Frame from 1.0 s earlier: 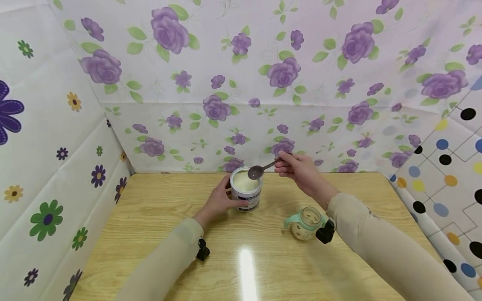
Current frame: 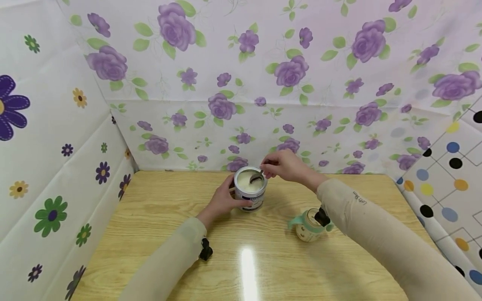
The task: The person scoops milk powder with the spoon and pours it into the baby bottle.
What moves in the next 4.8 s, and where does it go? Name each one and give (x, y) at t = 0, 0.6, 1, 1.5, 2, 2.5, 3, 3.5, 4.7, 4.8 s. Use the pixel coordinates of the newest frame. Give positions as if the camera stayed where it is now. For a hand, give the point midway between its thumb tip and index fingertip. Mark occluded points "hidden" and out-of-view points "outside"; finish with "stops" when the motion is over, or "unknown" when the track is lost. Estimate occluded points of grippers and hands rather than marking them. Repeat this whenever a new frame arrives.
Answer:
dark metal spoon: (260, 175) (262, 181) (262, 176) (262, 175) (263, 176) (262, 175) (261, 175) (270, 165) (325, 185) (328, 191)
left hand: (244, 186) (244, 186) (245, 186) (244, 186) (245, 186) (245, 186) (245, 187) (242, 185) (249, 169) (258, 171)
right hand: (258, 169) (261, 172) (265, 165) (267, 164) (268, 164) (267, 165) (269, 164) (282, 156) (338, 176) (340, 181)

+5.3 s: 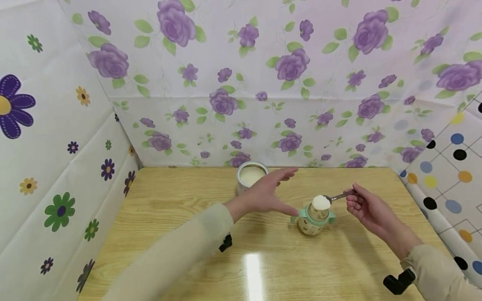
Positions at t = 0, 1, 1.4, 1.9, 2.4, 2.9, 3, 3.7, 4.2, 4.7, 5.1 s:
dark metal spoon: (333, 198) (333, 202) (332, 203) (329, 206) (329, 209) (330, 206) (330, 205) (331, 206) (334, 202) (338, 198) (340, 197)
left hand: (294, 188) (310, 214) (311, 215) (310, 215) (310, 215) (310, 215) (310, 215) (311, 215) (310, 215) (308, 211) (304, 209)
right hand: (346, 187) (345, 190) (343, 190) (338, 195) (336, 200) (340, 195) (340, 195) (342, 193) (350, 190) (356, 186) (358, 185)

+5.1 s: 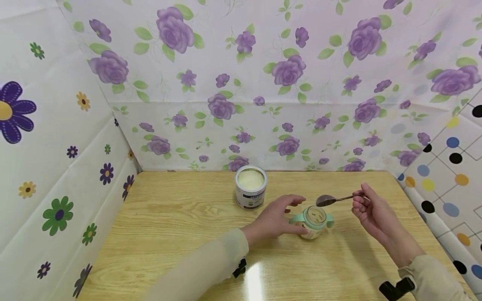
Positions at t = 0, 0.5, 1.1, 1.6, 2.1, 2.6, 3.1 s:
dark metal spoon: (337, 200) (334, 204) (332, 200) (324, 191) (292, 171) (265, 168) hidden
left hand: (302, 212) (260, 183) (243, 176) (243, 181) stops
right hand: (355, 188) (352, 192) (348, 191) (339, 183) (305, 161) (274, 157) unknown

